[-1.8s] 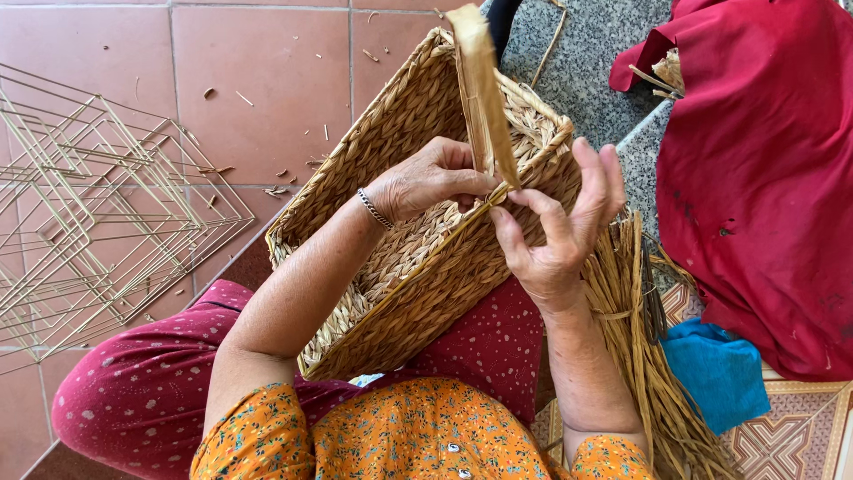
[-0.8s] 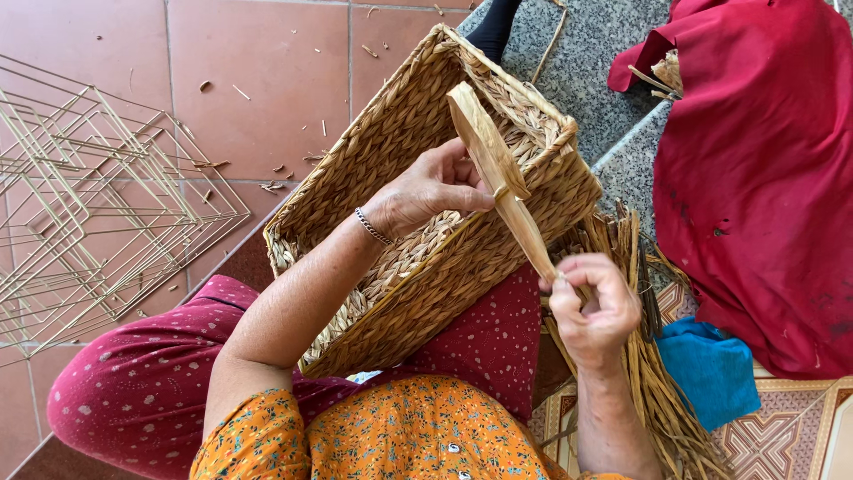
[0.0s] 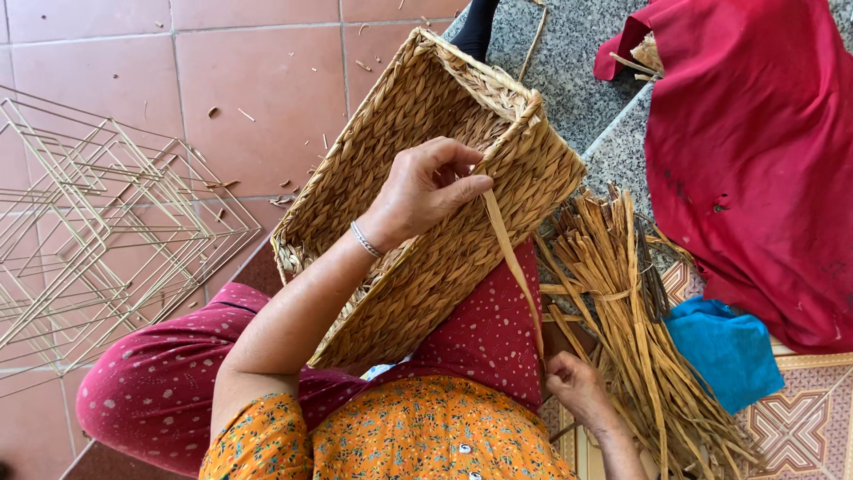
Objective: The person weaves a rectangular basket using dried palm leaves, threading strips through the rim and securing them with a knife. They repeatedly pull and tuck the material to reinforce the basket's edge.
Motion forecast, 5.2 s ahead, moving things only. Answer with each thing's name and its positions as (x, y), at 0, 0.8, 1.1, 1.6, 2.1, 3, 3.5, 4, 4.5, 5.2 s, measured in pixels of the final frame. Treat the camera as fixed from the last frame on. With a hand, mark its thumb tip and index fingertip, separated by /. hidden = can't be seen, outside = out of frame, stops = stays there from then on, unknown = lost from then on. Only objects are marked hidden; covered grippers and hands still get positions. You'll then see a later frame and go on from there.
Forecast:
rectangular woven basket: (424, 200) (435, 197) (443, 201) (447, 205) (433, 196) (424, 195) stops
long dried leaf strip: (516, 269) (518, 269) (519, 260) (514, 260) (514, 257) (503, 254) (498, 247) (490, 245) stops
dark metal scissors: (650, 277) (650, 277) (650, 277) (654, 281) (669, 276) (541, 221) (528, 219) (512, 227) (511, 245) (520, 230)
left hand: (481, 181)/(476, 167) (478, 186)/(481, 184) (467, 190)/(468, 186) (459, 188)/(462, 183) (471, 187)/(474, 186) (474, 193)/(475, 192) (475, 197)/(478, 192) stops
right hand: (554, 376)/(553, 374) (640, 344)/(658, 341) (654, 352)/(668, 348) (647, 303)/(657, 296) (661, 294)/(683, 285) (530, 245)/(554, 203) (518, 235)/(546, 194) (499, 241)/(527, 201) (515, 275)/(498, 246) (510, 248)/(542, 207)

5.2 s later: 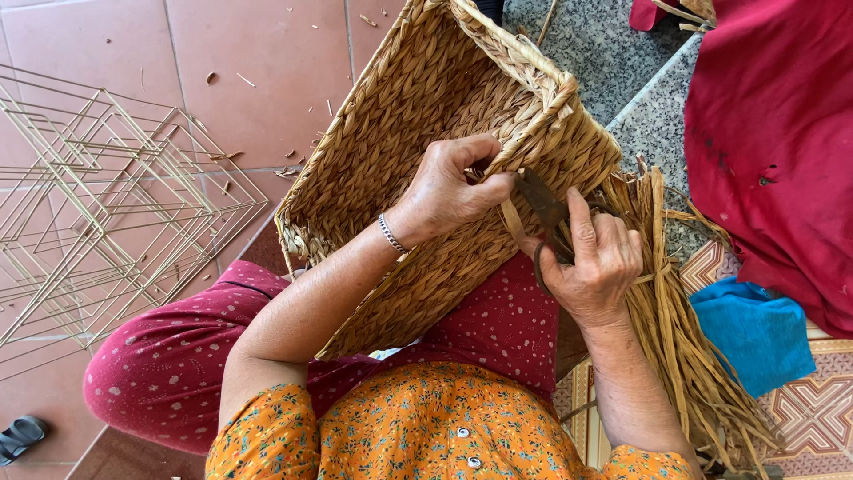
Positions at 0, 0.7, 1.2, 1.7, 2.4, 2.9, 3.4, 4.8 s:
long dried leaf strip: (516, 227) (511, 234) (511, 254) (518, 231) (517, 230) (519, 239) stops
dark metal scissors: (550, 220) (539, 217) (538, 244) (554, 226) (543, 225) (547, 241) (562, 229) (556, 228)
left hand: (505, 177)/(503, 172) (505, 186)/(505, 168) (511, 181)/(504, 170) (508, 177)/(493, 169) (507, 177)/(492, 177) stops
right hand: (537, 231)/(577, 186) (524, 225)/(562, 184) (538, 271)/(515, 260) (532, 249)/(579, 194) (517, 255)/(565, 199) (536, 267)/(538, 217) (538, 251)/(579, 195) (528, 252)/(576, 194)

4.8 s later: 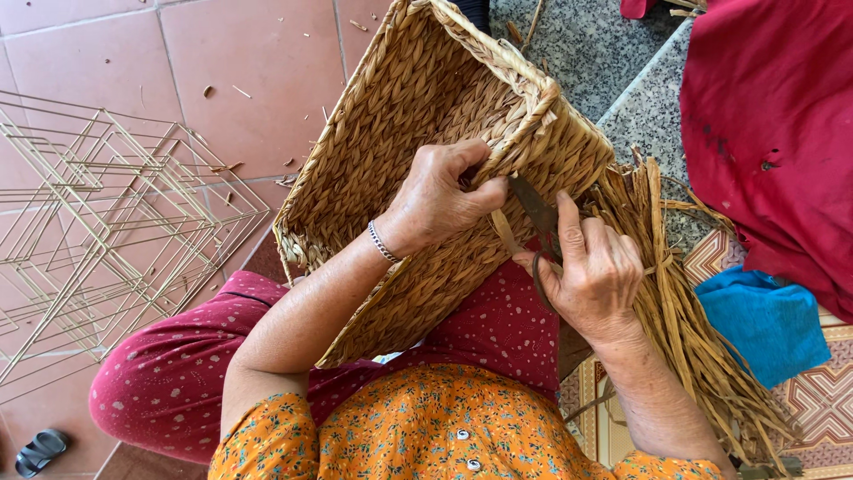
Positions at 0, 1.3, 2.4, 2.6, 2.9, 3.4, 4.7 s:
rectangular woven basket: (440, 179) (436, 180) (441, 178) (440, 178) (440, 178) (439, 176) (412, 175)
long dried leaf strip: (509, 240) (508, 241) (511, 237) (510, 240) (512, 245) (526, 245) (501, 205)
dark metal scissors: (546, 227) (548, 223) (549, 230) (552, 224) (549, 227) (642, 240) (680, 261)
left hand: (497, 182)/(475, 180) (494, 184)/(471, 184) (499, 182)/(488, 175) (498, 183)/(480, 176) (501, 189)/(485, 179) (490, 175)/(482, 167) (461, 185)/(466, 116)
right hand: (520, 252)/(565, 192) (537, 252)/(573, 188) (530, 254)/(558, 199) (532, 250)/(572, 184) (537, 247)/(576, 184) (604, 249)/(596, 211) (505, 230)/(518, 215)

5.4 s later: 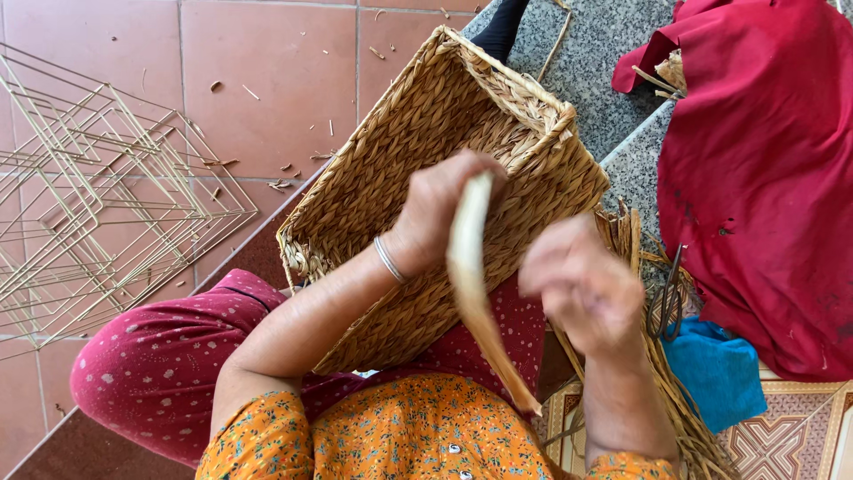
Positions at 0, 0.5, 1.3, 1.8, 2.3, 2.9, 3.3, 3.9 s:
long dried leaf strip: (469, 283) (372, 98) (384, 114) (418, 130) (404, 141) (415, 144) (435, 126) (426, 133)
left hand: (496, 185)/(498, 167) (365, 74)/(384, 86) (290, 53)/(272, 49) (473, 163)/(476, 158) (480, 172)/(484, 159) (490, 182)/(495, 160) (496, 200)/(501, 173) (489, 198)/(496, 184)
right hand: (554, 281)/(548, 260) (507, 190)/(540, 121) (518, 197)/(545, 117) (515, 195)/(544, 122) (510, 196)/(541, 123) (507, 198)/(541, 128) (510, 198)/(542, 132) (508, 201)/(550, 134)

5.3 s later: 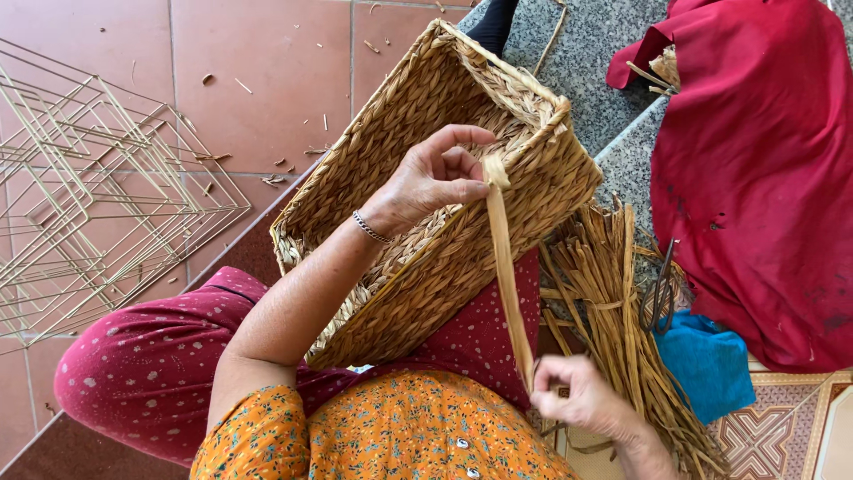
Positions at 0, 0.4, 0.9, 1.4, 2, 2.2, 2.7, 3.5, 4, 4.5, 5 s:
long dried leaf strip: (508, 280) (486, 281) (495, 260) (495, 257) (389, 193) (357, 128) (365, 112) (404, 140) (417, 136) stops
left hand: (481, 189)/(490, 140) (478, 190)/(480, 188) (478, 196)/(476, 186) (481, 205)/(478, 186) (411, 143)/(433, 157) (342, 101)/(357, 104) (305, 98)/(294, 62) (459, 181)/(460, 169) (475, 197)/(482, 177) (474, 193)/(484, 178) (477, 194)/(484, 187)
right hand: (536, 397)/(543, 396) (524, 351)/(528, 326) (486, 235)/(500, 243) (483, 267)/(493, 272) (491, 179)/(525, 117) (488, 201)/(534, 121) (498, 198)/(540, 122) (492, 199)/(541, 130) (495, 200)/(540, 132) (492, 202)/(536, 132) (488, 204)/(510, 192)

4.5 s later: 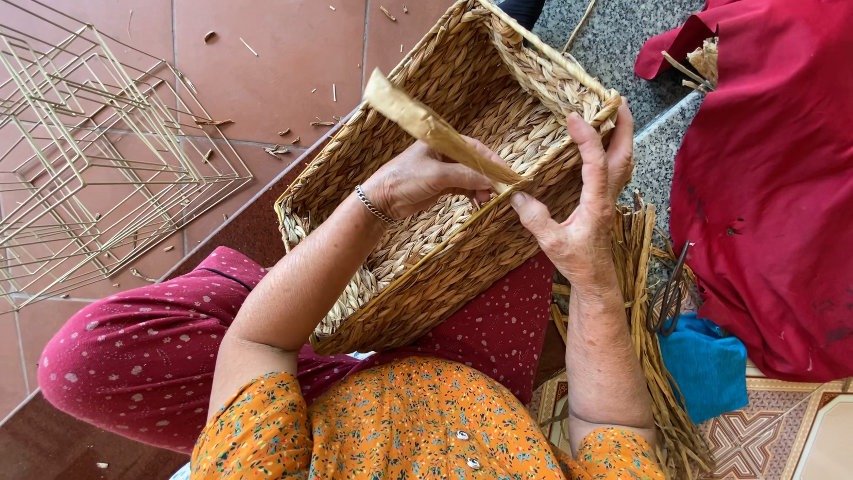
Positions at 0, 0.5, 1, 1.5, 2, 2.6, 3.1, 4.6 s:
long dried leaf strip: (426, 124) (431, 126) (438, 121) (496, 170) (511, 276) (506, 248) (497, 268) (402, 117)
left hand: (493, 188)/(504, 171) (498, 189)/(503, 182) (497, 188)/(500, 175) (502, 188)/(506, 184) (497, 183)/(506, 177) (487, 205)/(502, 177) (491, 212)/(488, 188) (343, 65)/(354, 84)
right hand: (512, 199)/(570, 128) (509, 200)/(536, 191) (503, 203)/(518, 198) (545, 300)/(552, 305) (533, 374)/(534, 364) (502, 260)/(514, 279) (499, 306)/(498, 309) (502, 204)/(524, 152)

